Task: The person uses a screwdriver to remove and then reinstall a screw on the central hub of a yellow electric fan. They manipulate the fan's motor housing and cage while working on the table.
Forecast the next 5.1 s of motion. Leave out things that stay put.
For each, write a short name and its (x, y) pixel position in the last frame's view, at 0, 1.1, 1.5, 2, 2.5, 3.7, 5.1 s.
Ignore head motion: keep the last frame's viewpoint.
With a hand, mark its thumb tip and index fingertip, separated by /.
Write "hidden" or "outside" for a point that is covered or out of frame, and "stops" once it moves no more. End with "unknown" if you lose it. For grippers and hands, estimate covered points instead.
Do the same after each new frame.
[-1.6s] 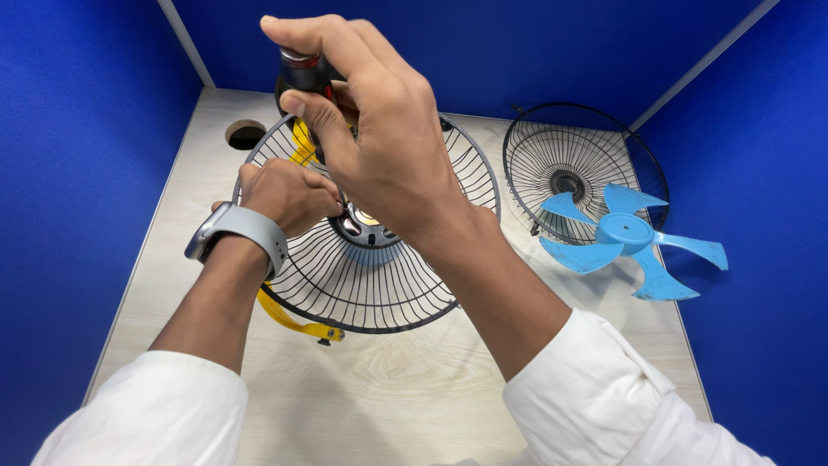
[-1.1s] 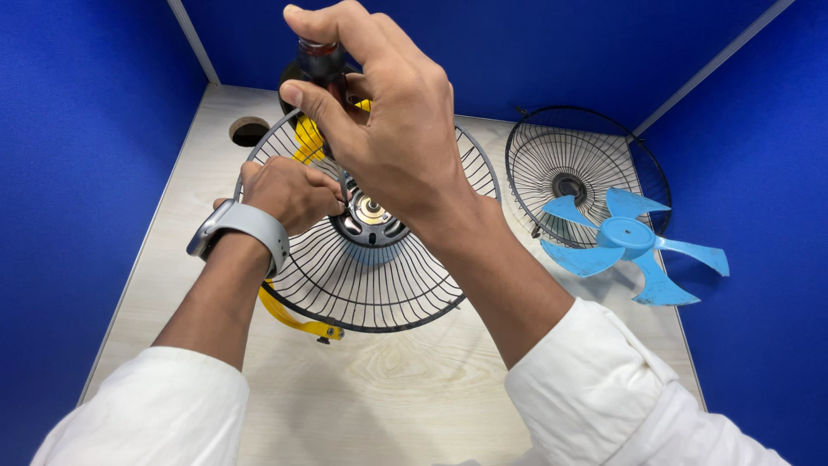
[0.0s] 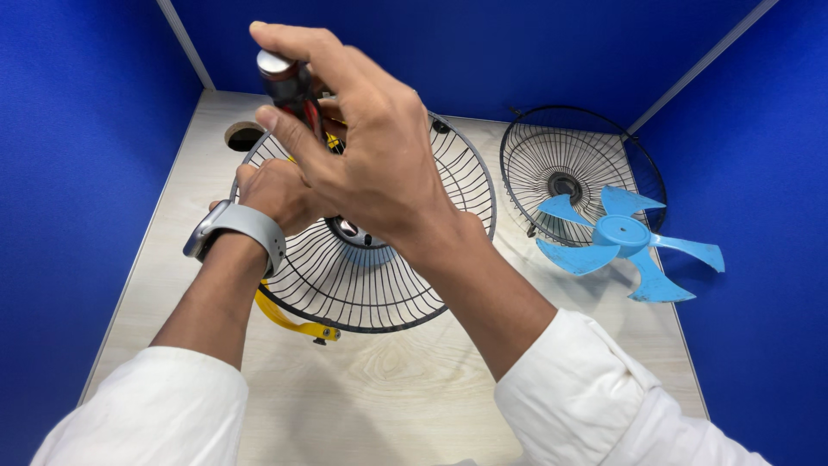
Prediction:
red and black screwdriver: (304, 114) (329, 89) (322, 90) (331, 121) (322, 113) (311, 109) (315, 107)
left hand: (353, 195)/(325, 205) (340, 211)/(336, 215) (342, 212)/(336, 216) (340, 213)/(334, 212) (342, 215)/(336, 218) (341, 214)/(338, 210) (339, 215)/(333, 216)
right hand: (265, 115)/(273, 47) (296, 95)/(290, 16) (278, 91)/outside (317, 76)/(319, 13) (275, 76)/(303, 19) (291, 110)/(292, 28) (285, 88)/(294, 18)

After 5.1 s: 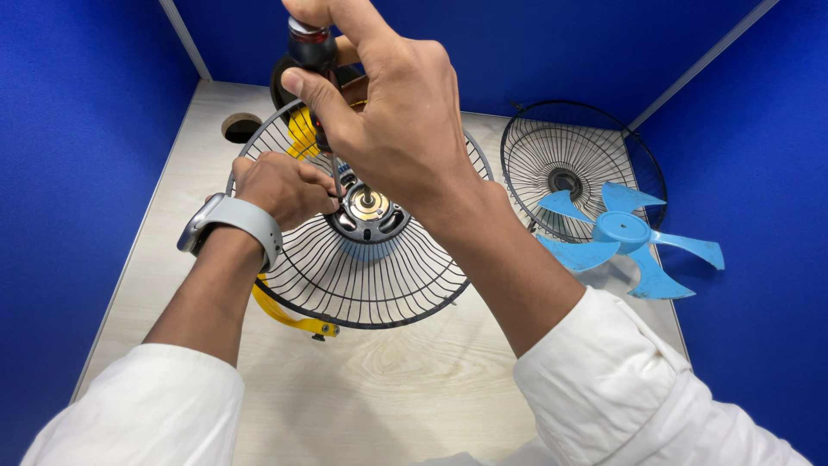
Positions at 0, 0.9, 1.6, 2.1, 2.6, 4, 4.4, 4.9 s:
red and black screwdriver: (320, 97) (328, 79) (321, 82) (317, 90) (321, 92) (347, 133) stops
left hand: (340, 210)/(334, 211) (341, 209)/(339, 206) (344, 207)/(341, 210) (338, 208)/(337, 208) (342, 209)/(339, 210) (353, 214)/(347, 204) (359, 224)/(347, 200) (360, 228)/(353, 188)
right hand: (289, 77)/(299, 4) (258, 74)/(287, 15) (290, 81)/(288, 11) (304, 97)/(294, 25) (271, 91)/(310, 21) (332, 107)/(349, 73) (335, 109)/(350, 85) (347, 113)/(341, 83)

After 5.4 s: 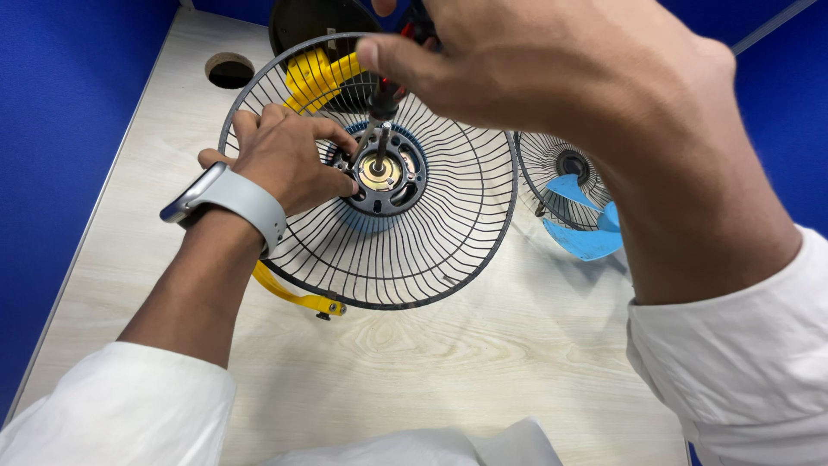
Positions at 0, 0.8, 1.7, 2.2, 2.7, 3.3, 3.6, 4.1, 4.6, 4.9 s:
red and black screwdriver: (387, 93) (360, 81) (361, 87) (356, 106) (358, 109) (359, 112) (369, 103) (383, 115) (409, 93) (407, 104)
yellow fan with black wire cage and blue motor: (378, 171) (376, 167) (374, 168) (371, 171) (373, 170) (380, 167) (385, 167) (400, 167) (392, 171) (387, 176)
left hand: (359, 196)/(353, 155) (355, 191)/(350, 156) (349, 185)/(349, 158) (354, 182)/(351, 158) (353, 183)/(352, 157) (354, 184)/(352, 158) (351, 192)/(352, 159) (339, 165)/(317, 118) (264, 217)/(268, 193) (313, 228)/(310, 200)
right hand: (387, 63)/(429, 45) (320, 12)/(364, 24) (306, 2)/(372, 3) (363, 76)/(377, 64) (388, 118)/(386, 73) (395, 79)/(398, 44) (400, 61)/(387, 43) (396, 101)/(390, 65) (434, 88)/(417, 67) (433, 99)/(413, 76)

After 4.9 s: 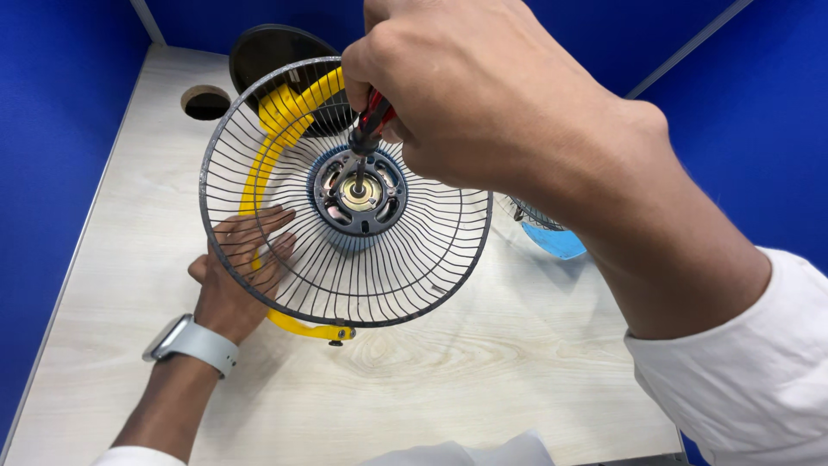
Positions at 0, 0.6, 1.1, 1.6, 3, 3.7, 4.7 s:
red and black screwdriver: (371, 122) (417, 127) (355, 114) (334, 131) (487, 215) (491, 222) (501, 216)
yellow fan with black wire cage and blue motor: (358, 193) (358, 193) (358, 193) (348, 191) (364, 225) (370, 224) (374, 229)
left hand: (295, 245)/(290, 217) (214, 227)/(200, 198) (347, 304)/(290, 250) (385, 241)/(309, 167) (373, 271)/(345, 184) (368, 272)/(351, 195) (364, 266)/(368, 191)
right hand: (397, 115)/(375, 96) (450, 132)/(453, 100) (403, 125)/(399, 132) (381, 149)/(373, 156) (516, 230)/(513, 210) (521, 240)/(521, 218) (536, 236)/(538, 210)

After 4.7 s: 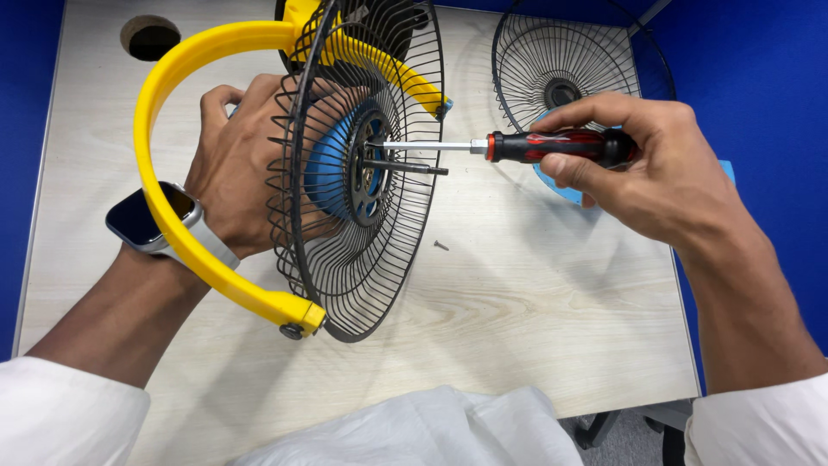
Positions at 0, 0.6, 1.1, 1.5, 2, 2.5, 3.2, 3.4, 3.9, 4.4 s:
red and black screwdriver: (507, 148) (509, 150) (501, 157) (484, 163) (483, 157) (483, 150) (481, 160) stops
left hand: (351, 212)/(349, 123) (351, 214)/(351, 121) (351, 224)/(350, 119) (341, 229)/(334, 130) (340, 212)/(333, 136) (336, 221)/(324, 149) (341, 233)/(333, 127) stops
right hand: (547, 169)/(550, 139) (542, 168)/(543, 132) (534, 191)/(542, 147) (525, 170)/(517, 160) (523, 159)/(517, 149) (520, 154)/(516, 130) (514, 179)/(515, 151) (510, 192)/(520, 147) (512, 194)/(522, 141) (494, 220)/(517, 144)

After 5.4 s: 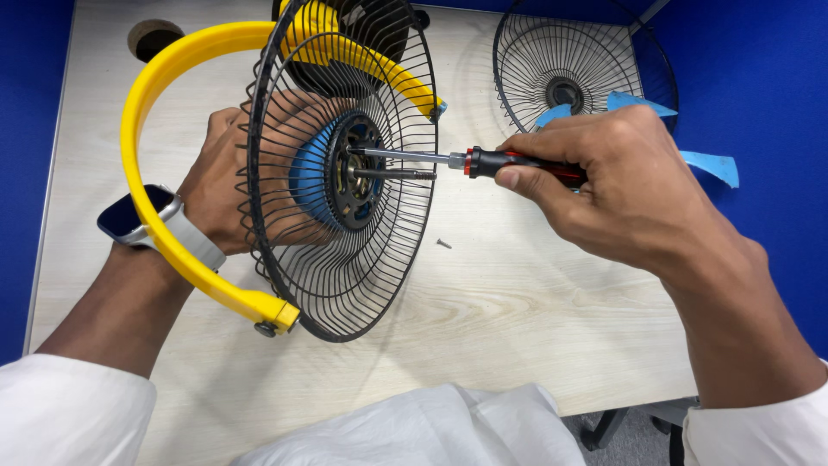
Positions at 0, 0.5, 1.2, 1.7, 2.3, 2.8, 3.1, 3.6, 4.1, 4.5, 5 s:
red and black screwdriver: (479, 162) (475, 150) (449, 135) (459, 127) (450, 115) (445, 123) (445, 120) (448, 123) (445, 116) (439, 104) (443, 111)
yellow fan with black wire cage and blue motor: (333, 171) (332, 178) (319, 189) (325, 181) (323, 176) stops
left hand: (338, 219)/(330, 140) (324, 225)/(315, 142) (320, 237)/(327, 148) (310, 245)/(328, 147) (304, 252)/(324, 148) (304, 254)/(326, 151) (305, 253)/(324, 151) (305, 253)/(323, 152) stops
right hand: (502, 179)/(508, 146) (504, 170)/(506, 124) (471, 146)/(479, 102) (490, 154)/(475, 106) (463, 143)/(463, 79) (482, 106)/(483, 95) (478, 138)/(475, 90) (488, 143)/(482, 99) (481, 106)/(466, 84) (466, 111)/(470, 71) (465, 134)/(466, 78)

